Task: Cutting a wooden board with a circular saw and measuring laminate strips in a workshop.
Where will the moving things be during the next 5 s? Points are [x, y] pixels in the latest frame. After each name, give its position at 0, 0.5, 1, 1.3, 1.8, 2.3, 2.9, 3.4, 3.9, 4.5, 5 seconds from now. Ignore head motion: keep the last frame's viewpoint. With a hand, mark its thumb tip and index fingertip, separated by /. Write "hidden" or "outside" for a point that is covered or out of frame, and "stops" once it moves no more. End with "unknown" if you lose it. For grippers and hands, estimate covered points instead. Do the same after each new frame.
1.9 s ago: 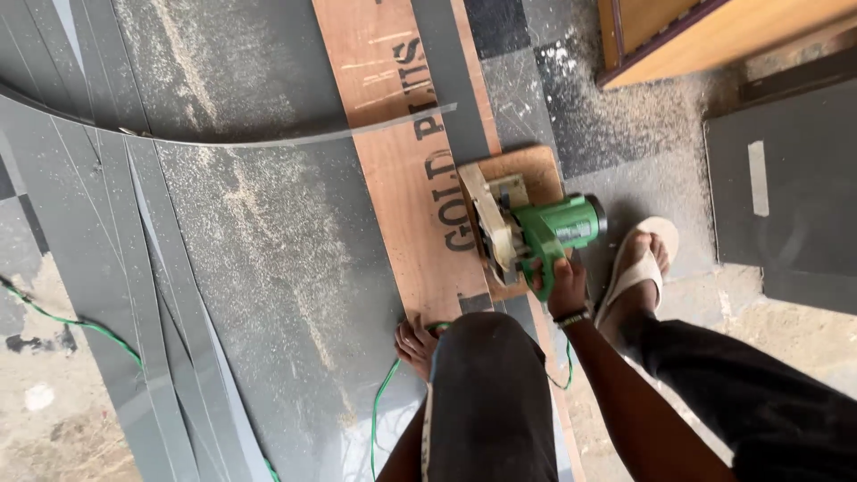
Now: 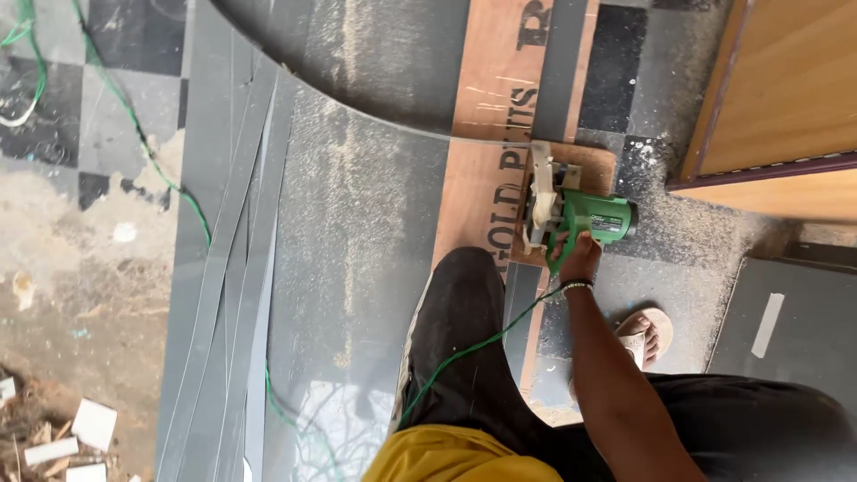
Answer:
green circular saw with wooden base: [573, 212] [572, 206] [576, 199] [577, 190] [575, 156] [591, 122] [607, 31] outside outside outside outside
green power cord: hidden [257, 86] [330, 140] stops
long curled grey laminate strip: [295, 75] [295, 75] [295, 75] [265, 99] outside stops
right hand: [587, 229]/[563, 238] [589, 222]/[561, 233] [589, 233]/[562, 240] [591, 227]/[563, 233] [592, 189]/[563, 198] [608, 148]/[576, 160] [626, 46]/[593, 68] outside stops

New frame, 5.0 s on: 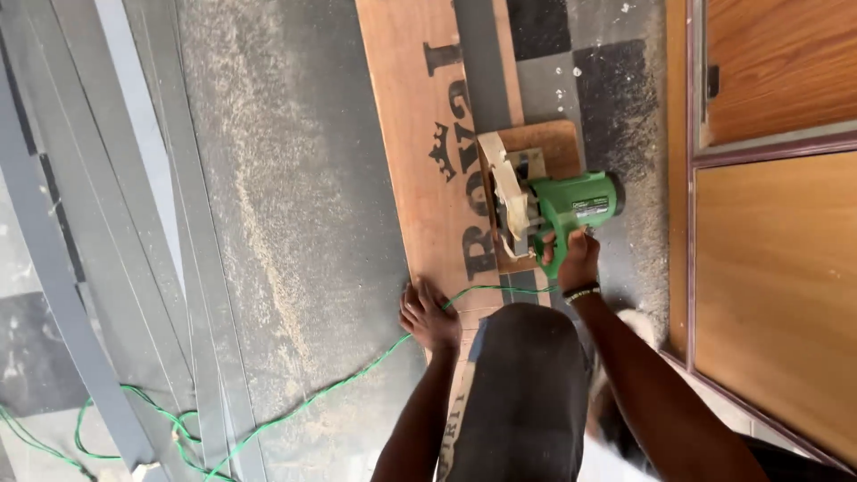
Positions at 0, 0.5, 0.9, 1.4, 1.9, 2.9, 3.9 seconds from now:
green circular saw with wooden base: [546, 201] [552, 185] [547, 125] [537, 58] [530, 5] outside outside
left hand: [438, 293]/[417, 278] [435, 284]/[405, 283] [446, 206]/[391, 141] [446, 209]/[394, 127] [444, 209]/[390, 129] [445, 181]/[393, 127] outside
right hand: [579, 229]/[550, 242] [580, 215]/[546, 226] [574, 145]/[541, 168] [567, 70]/[532, 101] [556, 17]/[523, 57] outside outside

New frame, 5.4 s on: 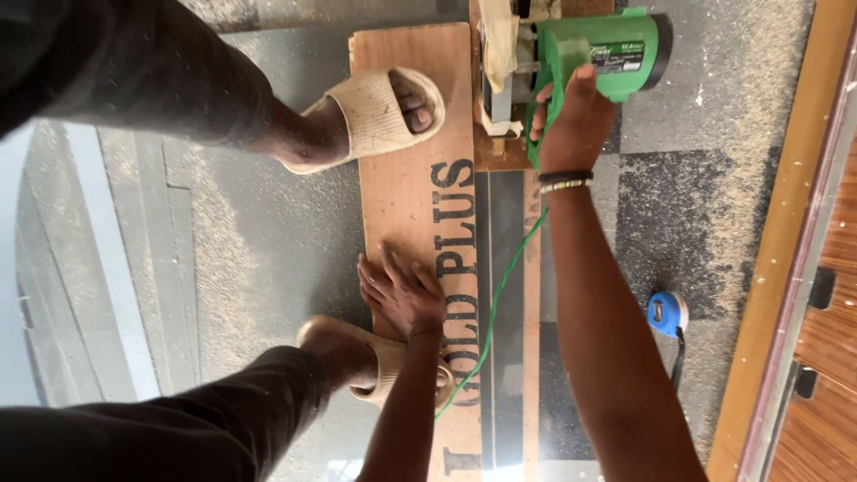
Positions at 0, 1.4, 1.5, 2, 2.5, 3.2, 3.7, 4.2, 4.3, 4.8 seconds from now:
green circular saw with wooden base: [562, 64] [619, 269] [601, 290] [593, 382] [593, 462] outside outside outside outside outside
green power cord: [498, 295] [498, 295] [498, 295] [498, 295] [498, 295] outside outside outside outside outside
left hand: [414, 261]/[378, 242] [410, 260]/[375, 243] [411, 261]/[375, 245] [404, 256]/[367, 241] [405, 340]/[370, 321] outside outside outside outside outside
right hand: [596, 66]/[554, 100] [671, 371]/[638, 368] [632, 387]/[613, 375] [604, 460]/[592, 446] outside outside outside outside outside outside

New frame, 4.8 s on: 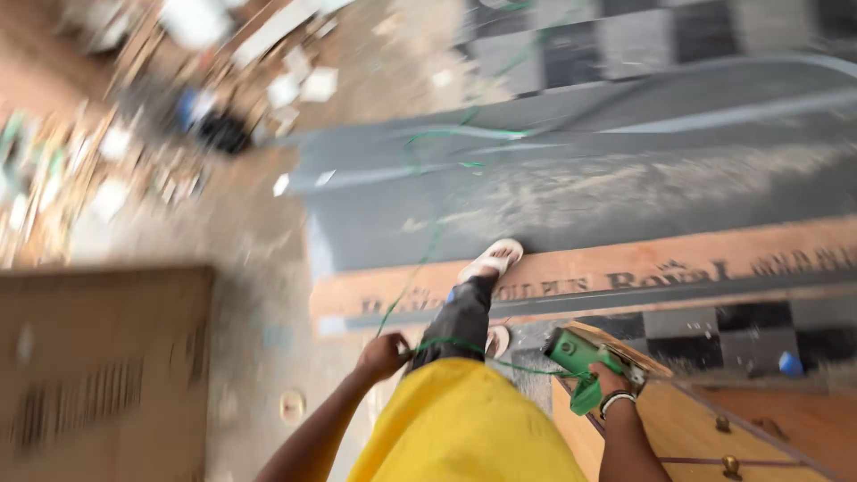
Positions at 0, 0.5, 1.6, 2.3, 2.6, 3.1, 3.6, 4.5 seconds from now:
green circular saw with wooden base: [596, 364] [555, 378] [393, 372] [256, 276] [276, 329] [233, 416] [306, 416] [333, 399]
green power cord: [408, 281] [360, 331] [180, 390] [139, 277] [164, 262] [161, 274] [307, 294] [383, 283]
long printed plywood board: [603, 272] [603, 272] [603, 272] [603, 272] [603, 272] [603, 272] [603, 272] [393, 306]
left hand: [414, 351]/[404, 346] [348, 412]/[342, 405] [141, 448]/[138, 443] [87, 307]/[87, 304] [98, 260]/[100, 255] [170, 241]/[175, 235] [317, 281]/[314, 275] [382, 291]/[388, 277]
right hand: [588, 361]/[584, 369] [551, 377]/[553, 382] [386, 364]/[385, 371] [257, 281]/[258, 289] [265, 328]/[269, 335] [228, 413]/[223, 420] [299, 417]/[297, 419] [309, 386]/[310, 393]

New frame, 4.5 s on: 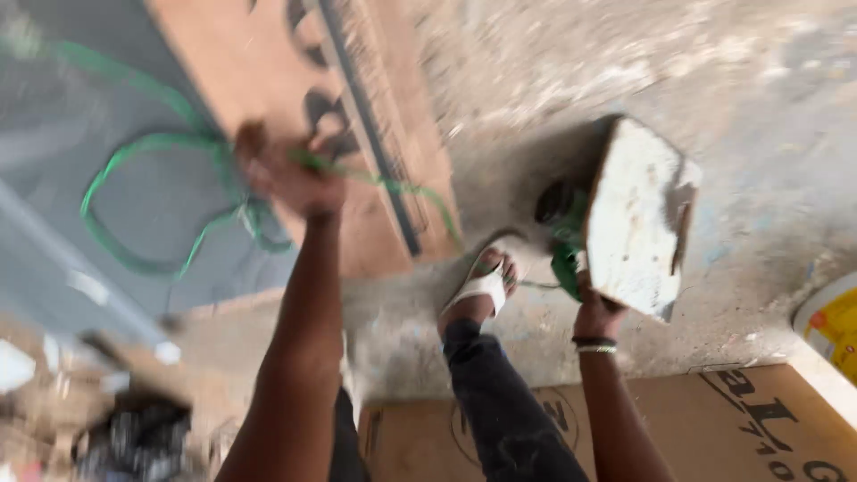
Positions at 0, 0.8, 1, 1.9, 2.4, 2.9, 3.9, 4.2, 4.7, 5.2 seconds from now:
green circular saw with wooden base: [619, 225] [636, 229] [619, 230] [634, 235] [589, 248] [553, 249] [534, 232] [556, 260] [550, 249] [550, 250]
green power cord: [254, 161] [253, 196] [251, 189] [255, 206] stops
long printed plywood board: [288, 114] [261, 154] [272, 141] [377, 233] stops
left hand: [320, 149]/[267, 142] [334, 167]/[265, 123] [331, 172]/[259, 112] [610, 313]/[641, 257] [507, 264]/[532, 235] [480, 257]/[497, 235] [538, 259]/[543, 204] [624, 268]/[642, 215] [619, 224]/[612, 182] [588, 251]/[615, 239]
right hand: [585, 283]/[602, 277] [589, 266]/[604, 257] [582, 264]/[594, 258] [559, 268]/[567, 260] [498, 287]/[522, 272] [476, 293]/[494, 268] [575, 255]/[560, 242] [570, 260]/[561, 240] [567, 262]/[557, 243] [566, 263]/[556, 245]

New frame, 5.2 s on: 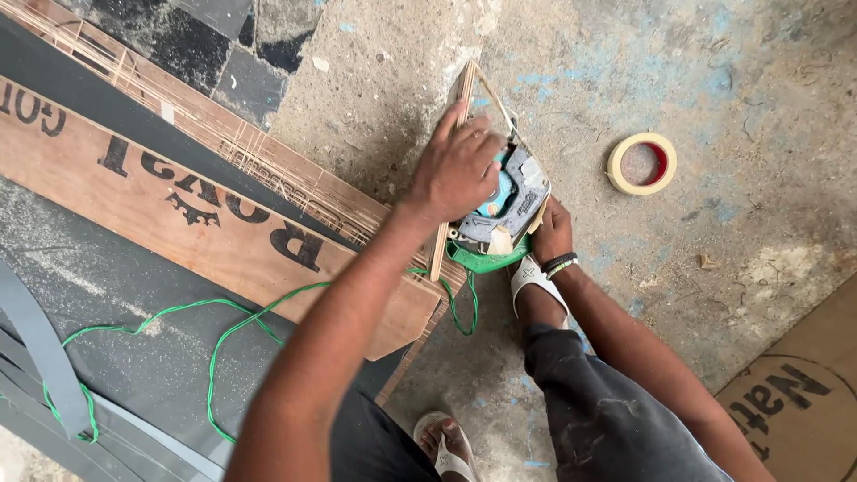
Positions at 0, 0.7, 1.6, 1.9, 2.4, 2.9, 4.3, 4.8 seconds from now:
green circular saw with wooden base: [495, 194] [495, 189] [494, 183] [493, 190] [490, 188] [489, 200] [458, 168] [474, 180]
left hand: [489, 159]/[496, 133] [540, 222]/[498, 116] [493, 131]/[450, 87] [492, 112]/[464, 80] [491, 111]/[477, 92] [488, 110]/[481, 112] [396, 102]/[399, 113] [442, 122]/[433, 133]
right hand: [542, 198]/[525, 194] [544, 195]/[525, 191] [564, 108]/[508, 121] [583, 116]/[507, 118] [567, 109]/[495, 114] [584, 107]/[503, 116] [545, 192]/[518, 176] [518, 174]/[515, 178]

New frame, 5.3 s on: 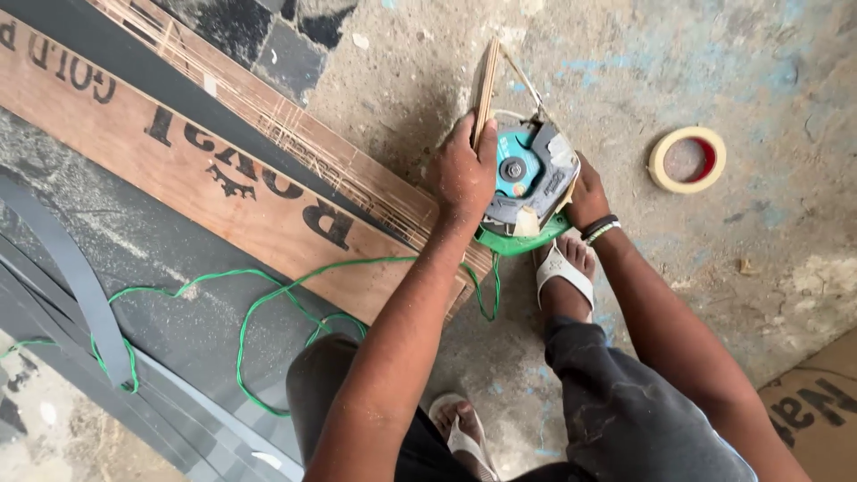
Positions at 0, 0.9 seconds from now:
right hand: [572, 160]/[558, 154] [561, 96]/[544, 99]

